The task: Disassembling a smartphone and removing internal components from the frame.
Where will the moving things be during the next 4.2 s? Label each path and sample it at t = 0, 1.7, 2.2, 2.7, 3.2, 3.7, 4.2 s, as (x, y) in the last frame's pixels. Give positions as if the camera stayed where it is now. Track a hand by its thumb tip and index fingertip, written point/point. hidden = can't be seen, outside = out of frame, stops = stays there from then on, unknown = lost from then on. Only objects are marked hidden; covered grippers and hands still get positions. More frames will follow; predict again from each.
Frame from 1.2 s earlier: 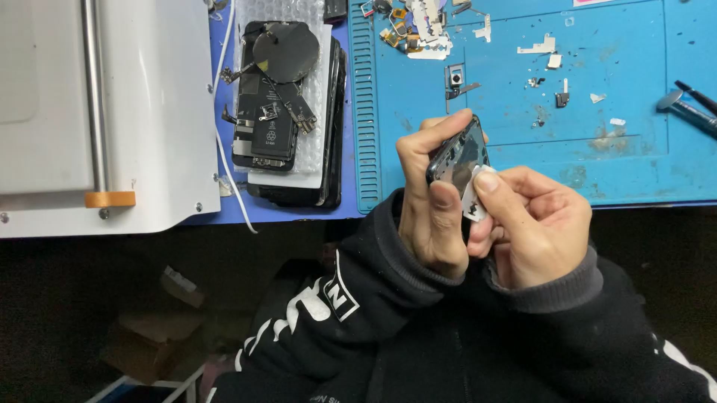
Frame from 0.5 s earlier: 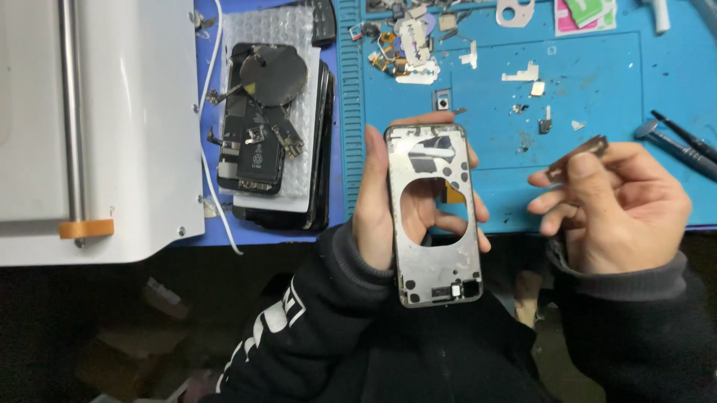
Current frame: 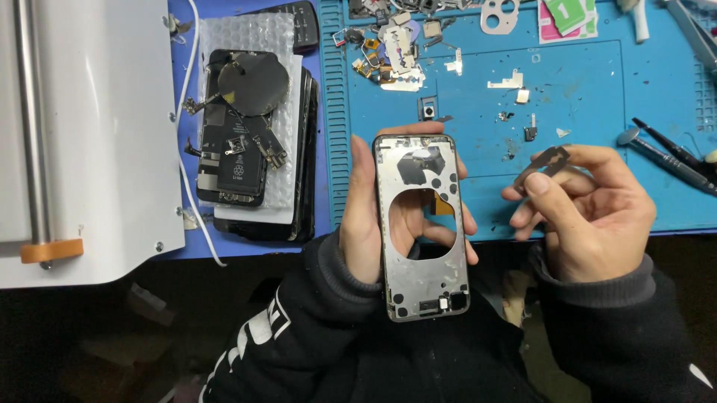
double-edge razor blade: (541, 171) hidden hidden (585, 187) (558, 194) (548, 182) (520, 191)
left hand: (346, 140)/(437, 126) (346, 149)/(438, 137) (348, 145)/(439, 135) (349, 144)/(437, 135) (362, 140)/(440, 147) (352, 135)/(445, 146) (353, 140)/(444, 136)

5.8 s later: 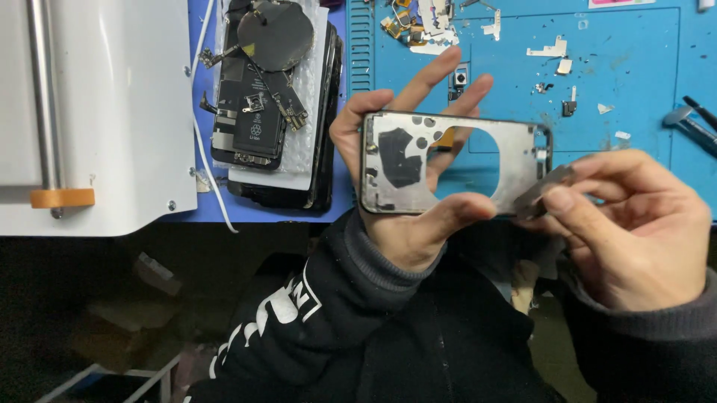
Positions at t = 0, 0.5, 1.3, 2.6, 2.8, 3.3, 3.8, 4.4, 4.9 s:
metal smartphone frame with round cutout: (455, 165) (518, 159) (499, 146) (519, 149) (520, 149) (525, 147) (526, 148) (517, 149) (520, 150)
double-edge razor blade: (542, 193) (614, 122) (552, 197) (514, 201) (514, 203) (515, 202) (514, 201) (514, 201) (511, 206)
left hand: (480, 218)/(404, 102) (421, 116)/(553, 128) (457, 96)/(516, 106) (491, 113)/(525, 166) (492, 119)/(525, 168) (503, 121)/(533, 164) (510, 126)/(536, 164) (496, 125)/(531, 117) (497, 127)/(530, 94)
right hand: (560, 196)/(571, 177) (632, 122)/(668, 101) (571, 194)/(586, 153) (530, 196)/(529, 180) (528, 196)/(528, 186) (526, 195)/(525, 186) (523, 199)/(522, 188) (527, 197)/(528, 185) (525, 205)/(527, 199)

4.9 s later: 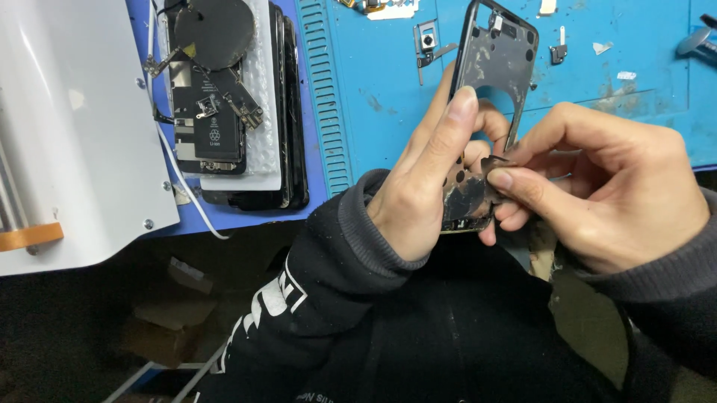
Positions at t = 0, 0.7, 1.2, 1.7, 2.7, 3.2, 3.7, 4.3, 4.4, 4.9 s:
double-edge razor blade: (494, 178) (495, 174) (487, 175) stops
left hand: (454, 94)/(497, 50) (443, 88)/(502, 103) (445, 92)/(501, 74) (448, 93)/(507, 96) (461, 91)/(522, 114) (455, 86)/(518, 150) (453, 83)/(525, 173) (455, 84)/(518, 181) (450, 82)/(520, 175) (445, 89)/(516, 135)
right hand: (509, 175)/(511, 167) (509, 168)/(510, 157) (504, 170)/(500, 156) (498, 169)/(499, 157) (498, 173)/(499, 165) (500, 169)/(498, 162) (496, 167)/(497, 165) (498, 167)/(499, 155) (494, 166)/(499, 153) (498, 171)/(506, 152)

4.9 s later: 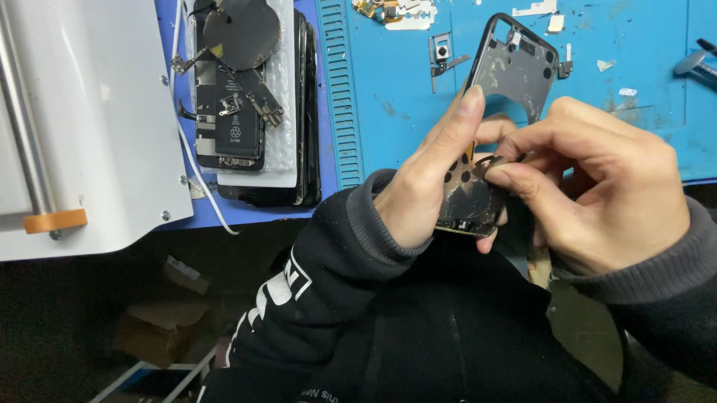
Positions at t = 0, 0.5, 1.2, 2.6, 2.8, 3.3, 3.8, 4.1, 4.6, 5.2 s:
double-edge razor blade: (490, 171) (492, 171) (497, 169) (499, 158) (499, 170) (498, 173) (496, 169) (492, 167) (486, 171) (482, 173)
left hand: (461, 89)/(522, 136) (466, 94)/(519, 121) (455, 90)/(510, 89) (451, 78)/(523, 159) (450, 75)/(513, 173) (455, 80)/(515, 169) (455, 76)/(510, 167) (465, 82)/(509, 156) (471, 85)/(525, 91) (478, 91)/(534, 62)
right hand: (503, 171)/(511, 153) (508, 170)/(512, 149) (506, 172)/(514, 161) (511, 169)/(503, 156) (514, 172)/(515, 170) (509, 174)/(518, 170) (510, 166)/(506, 156) (504, 165)/(500, 155) stops

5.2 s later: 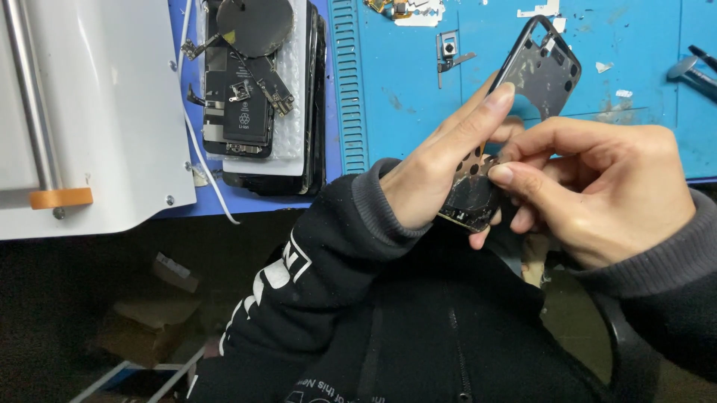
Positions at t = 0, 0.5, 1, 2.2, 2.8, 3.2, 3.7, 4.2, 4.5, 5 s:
metal smartphone frame with round cutout: (509, 122) (510, 125) (509, 129) (484, 113) (435, 80) (437, 82) (423, 93) (423, 94) (436, 105) (430, 92)
double-edge razor blade: (491, 172) (488, 172) (484, 170) (484, 148) (453, 105) (456, 105) (436, 116) (437, 117) (449, 130) (436, 125)
long metal pry spatula: hidden hidden hidden hidden outside outside outside outside outside (597, 79)
left hand: (496, 88)/(548, 64) (500, 89)/(557, 86) (494, 84)/(537, 186) (444, 72)/(516, 94) (389, 47)/(460, 70) (389, 42)/(456, 66) (360, 50)/(460, 122) (355, 52)/(464, 123) (367, 63)/(471, 129) (348, 47)/(420, 34)
right hand: (509, 173)/(504, 156) (504, 173)/(499, 160) (501, 171)/(497, 165) (669, 86)/(646, 70) outside outside unknown

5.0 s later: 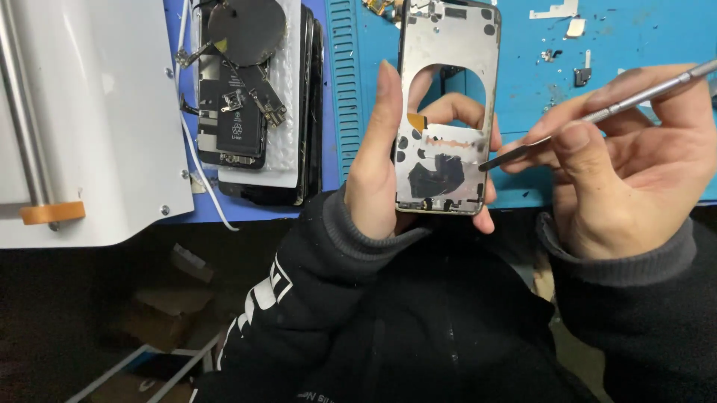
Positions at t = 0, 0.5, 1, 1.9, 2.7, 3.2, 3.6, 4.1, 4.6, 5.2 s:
metal smartphone frame with round cutout: (448, 109) (477, 129) (487, 136) (510, 140) (508, 139) (508, 136) (507, 137) (503, 135) (506, 135) (506, 141)
double-edge razor blade: (453, 142) (474, 164) (472, 177) hidden hidden hidden hidden hidden hidden hidden
long metal pry spatula: (622, 105) (603, 124) (593, 121) (598, 116) (594, 117) (597, 113) (602, 118) (595, 113) (600, 114) (601, 116)
left hand: (370, 65)/(440, 50) (404, 91)/(485, 135) (442, 117)/(502, 158) (482, 148)/(526, 111) (487, 123)/(528, 152) (485, 133)/(530, 136) (488, 127)/(531, 128) (479, 129)/(519, 163) (490, 120)/(531, 150) (492, 128)/(523, 164)
right hand: (566, 125)/(599, 108) (558, 138)/(594, 130) (546, 145)/(577, 137) (548, 145)/(565, 128) (544, 143)/(560, 129) (545, 144)/(561, 130) (549, 140)/(567, 130) (545, 147)/(559, 128) (546, 143)/(561, 131) (549, 158)/(557, 143)

